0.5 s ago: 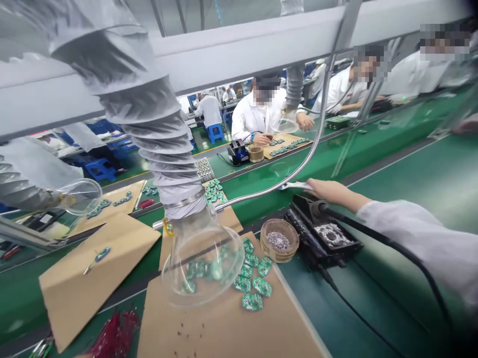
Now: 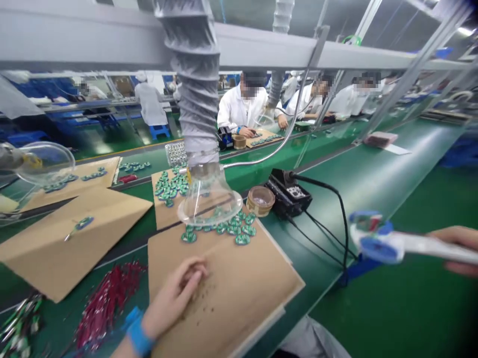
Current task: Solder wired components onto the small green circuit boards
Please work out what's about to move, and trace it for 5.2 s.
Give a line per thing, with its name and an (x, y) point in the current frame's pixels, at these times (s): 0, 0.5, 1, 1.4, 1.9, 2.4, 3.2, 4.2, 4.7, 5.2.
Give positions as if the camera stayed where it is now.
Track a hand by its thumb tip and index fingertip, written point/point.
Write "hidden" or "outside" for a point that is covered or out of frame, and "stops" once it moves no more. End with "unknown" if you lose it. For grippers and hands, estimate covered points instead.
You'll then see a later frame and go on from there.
white and blue thermometer housing: (249, 199) (179, 281) (181, 278) (183, 277) (184, 276) (184, 278) (184, 276) (180, 271) (181, 270) (182, 275)
left hand: (198, 275)/(204, 269) (168, 266)/(182, 262) (169, 262)/(176, 275) (165, 264)/(173, 278) (164, 266)/(169, 282) (165, 262)/(167, 282) (166, 274)/(175, 257) (165, 280)/(169, 254) (168, 280)/(173, 257) (167, 270)/(177, 262)

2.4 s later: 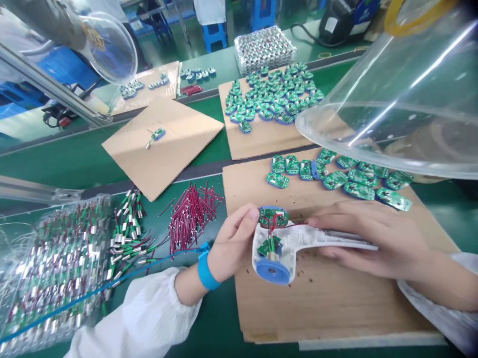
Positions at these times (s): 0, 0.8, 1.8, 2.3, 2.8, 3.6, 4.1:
white and blue thermometer housing: (299, 241) (289, 232) (285, 225) (285, 223) (287, 230) (280, 215) outside
left hand: (265, 207)/(261, 229) (263, 221)/(278, 203) (262, 228)/(269, 197) (268, 231)/(273, 201) (263, 216)/(271, 207) (247, 212)/(248, 192) (41, 152)/(43, 153)
right hand: (320, 248)/(312, 228) (309, 241)/(302, 219) (306, 230)/(300, 219) (305, 228)/(298, 219) (305, 242)/(298, 219) (313, 224)/(304, 192) (303, 228)/(290, 216)

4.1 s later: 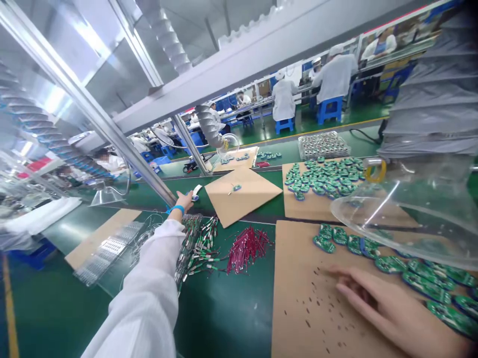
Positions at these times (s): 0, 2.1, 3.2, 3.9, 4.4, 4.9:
white and blue thermometer housing: (196, 192) (186, 196) hidden hidden hidden hidden
black soldering iron: hidden (451, 335) hidden (337, 258) (412, 326) outside
small green circuit board: (323, 244) (323, 244) hidden hidden (347, 288) (349, 290)
left hand: (195, 188)/(193, 188) (266, 239)/(267, 242) unknown
right hand: (344, 292)/(331, 275) (413, 326)/(402, 314) unknown

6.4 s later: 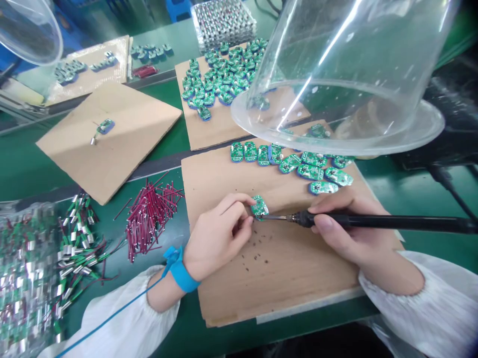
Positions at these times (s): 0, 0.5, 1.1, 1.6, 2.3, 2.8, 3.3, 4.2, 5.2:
black soldering iron: (351, 221) (352, 220) (355, 217) (353, 219) (293, 212) (273, 239) (278, 232) (293, 223) (355, 213)
small green circuit board: (259, 207) (259, 207) (259, 207) (259, 207) (255, 207) (246, 220) (245, 216) hidden (249, 213)
short red wire: hidden hidden hidden hidden hidden (227, 211) (231, 204) (232, 196) (233, 194)
left hand: (246, 221)/(242, 228) (246, 220)/(243, 228) (247, 220)/(243, 228) (247, 219)/(243, 227) (238, 213)/(241, 208) (83, 223)/(84, 225) unknown
right hand: (312, 216)/(317, 215) (311, 215)/(317, 216) (314, 212)/(320, 213) (315, 214)/(319, 213) (273, 211)/(252, 203) (261, 231)/(246, 233) (259, 226)/(244, 220) (262, 219)/(262, 219) (313, 203)/(311, 185)

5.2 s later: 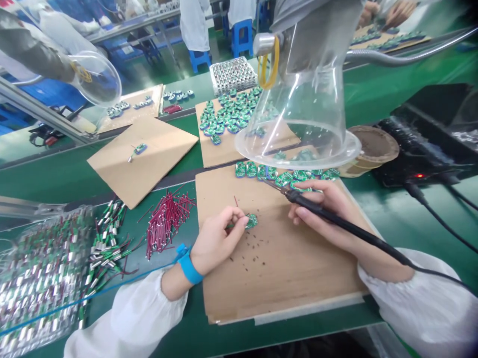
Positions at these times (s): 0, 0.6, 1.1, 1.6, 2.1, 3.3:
black soldering iron: (329, 216) (325, 205) (320, 209) (320, 208) (320, 208) (326, 208)
right hand: (298, 209)/(296, 194) (301, 203)/(306, 210) (295, 211)/(302, 214) (294, 208)/(301, 212) (295, 208)/(302, 211) (302, 207)/(307, 210)

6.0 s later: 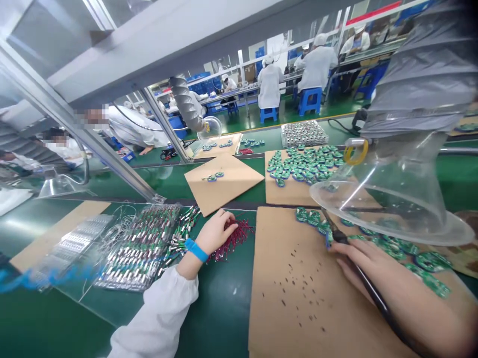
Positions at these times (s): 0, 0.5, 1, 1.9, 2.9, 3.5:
black soldering iron: (362, 275) (353, 276) (343, 276) (393, 297) (410, 291) (405, 293)
small green circuit board: (329, 237) (322, 247) (315, 259) (313, 265) stops
left hand: (239, 224)/(237, 224) (235, 213)/(235, 217) (307, 260)/(303, 263) (303, 267)/(301, 270) (302, 274)/(299, 279) (301, 272)/(297, 278)

